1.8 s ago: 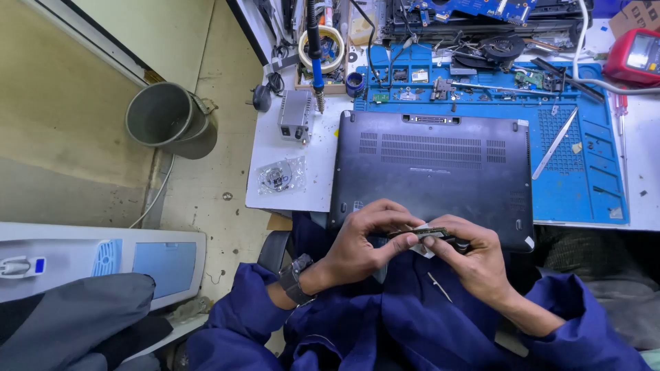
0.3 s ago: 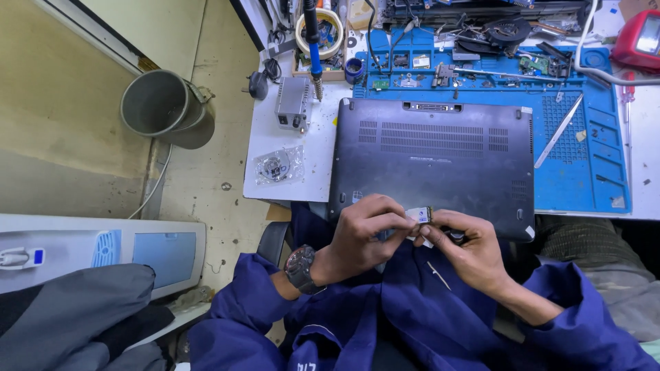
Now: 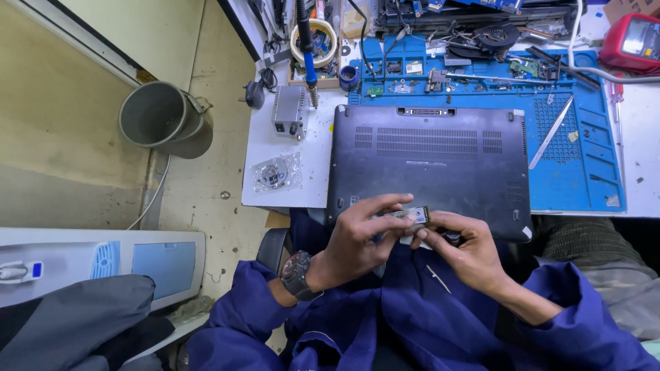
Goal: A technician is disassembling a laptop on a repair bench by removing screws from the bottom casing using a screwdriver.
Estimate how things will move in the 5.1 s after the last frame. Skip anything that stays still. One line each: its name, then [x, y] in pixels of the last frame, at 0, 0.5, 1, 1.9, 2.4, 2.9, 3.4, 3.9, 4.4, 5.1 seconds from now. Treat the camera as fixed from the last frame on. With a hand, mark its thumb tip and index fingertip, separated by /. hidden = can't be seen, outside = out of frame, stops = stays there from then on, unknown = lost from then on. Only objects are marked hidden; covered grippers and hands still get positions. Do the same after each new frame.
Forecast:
black and orange screwdriver: [451, 237] [445, 240] [453, 237] [448, 245] [443, 248] [443, 245] hidden hidden hidden [449, 245]
left hand: [409, 221]/[412, 225] [405, 215]/[402, 218] [403, 225]/[411, 235] [405, 220]/[404, 205] [412, 221]/[411, 225] [410, 221]/[414, 211] [401, 211]/[403, 202] [404, 226]/[420, 223] [402, 216]/[407, 207] [407, 218]/[414, 210]

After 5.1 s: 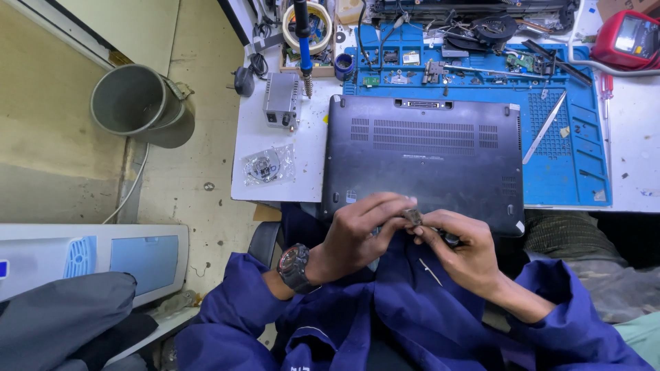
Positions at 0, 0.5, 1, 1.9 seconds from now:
small circuit card with white label: [411, 217] [399, 202] [411, 219] [409, 223]
left hand: [409, 212]/[417, 204] [395, 202]/[399, 193] [405, 218]/[407, 214] [408, 224]/[410, 215]

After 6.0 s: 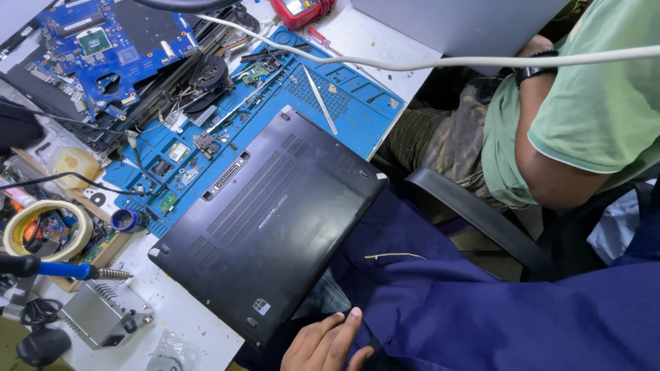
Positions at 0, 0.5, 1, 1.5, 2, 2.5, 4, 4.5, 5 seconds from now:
black and orange screwdriver: hidden hidden hidden hidden [427, 175] [397, 153] [415, 181] hidden hidden
left hand: [371, 341]/[356, 311] [345, 322]/[338, 300] [309, 298]/[280, 271] [310, 294]/[259, 265] [387, 270]/[372, 239] [354, 192]/[352, 163] [335, 208]/[333, 190] stops

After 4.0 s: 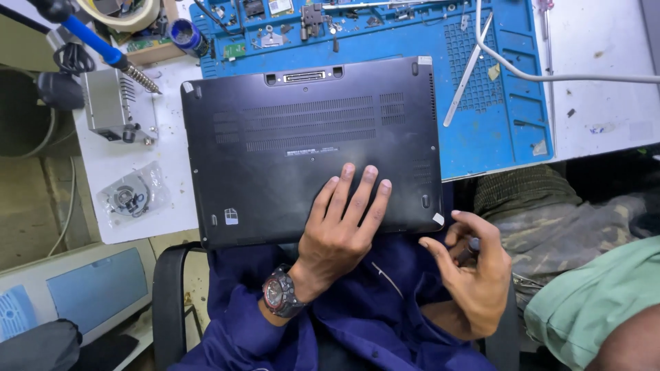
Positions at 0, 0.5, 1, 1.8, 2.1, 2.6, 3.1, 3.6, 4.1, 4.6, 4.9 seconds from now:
black and orange screwdriver: [472, 245] hidden hidden hidden hidden hidden hidden hidden hidden [372, 291] [455, 251]
small white sticker: [438, 218] [435, 215] [438, 219] [439, 218] [438, 219] [438, 219] [438, 220] [435, 219] [399, 230] [416, 226] [424, 224]
left hand: [371, 201]/[387, 182] [374, 197]/[386, 181] [374, 196]/[387, 181] [375, 197]/[388, 180] [375, 198]/[387, 181] [375, 197]/[388, 182] [374, 197]/[387, 181] [372, 200]/[385, 183] [365, 212]/[381, 183] [362, 221]/[375, 189] [363, 210]/[373, 188]
right hand: [422, 238]/[454, 212] [418, 229]/[439, 234] [423, 228]/[441, 216] [426, 228]/[441, 217] [424, 230]/[442, 217] [424, 229]/[442, 219] [425, 229]/[441, 218] [420, 238]/[448, 217] [342, 276]/[338, 260] [347, 276]/[343, 230] [429, 235]/[431, 215]

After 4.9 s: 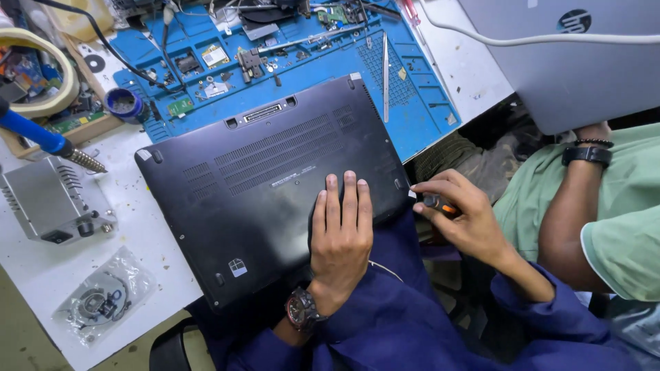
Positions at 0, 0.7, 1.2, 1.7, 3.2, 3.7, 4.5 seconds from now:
black and orange screwdriver: [441, 205] [429, 212] [423, 214] [429, 213] [435, 195] [430, 198] [429, 198]
right hand: [416, 203]/[412, 186] [417, 199]/[409, 192] [433, 196]/[415, 188] [440, 196]/[414, 193] [409, 196]/[414, 189] [418, 196]/[415, 193] [419, 199]/[415, 191]

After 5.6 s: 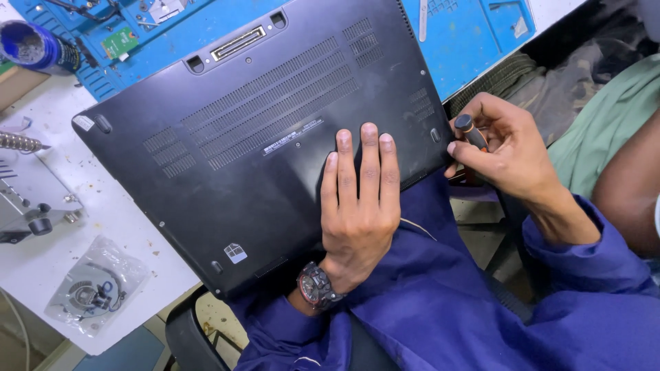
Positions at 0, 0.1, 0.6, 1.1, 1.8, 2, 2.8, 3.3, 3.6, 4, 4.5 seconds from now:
black and orange screwdriver: [473, 134] [474, 132] [474, 136] [470, 141] [471, 134] [482, 129] [478, 127] [472, 123] [473, 123] stops
right hand: [446, 143]/[463, 135] [448, 143]/[464, 135] [454, 141]/[464, 137] [459, 148]/[458, 143] [454, 142]/[461, 134] [452, 137]/[461, 129] [450, 142]/[456, 131] [451, 143]/[464, 134] [444, 141]/[461, 133] [450, 144]/[468, 137] [450, 144]/[467, 131]

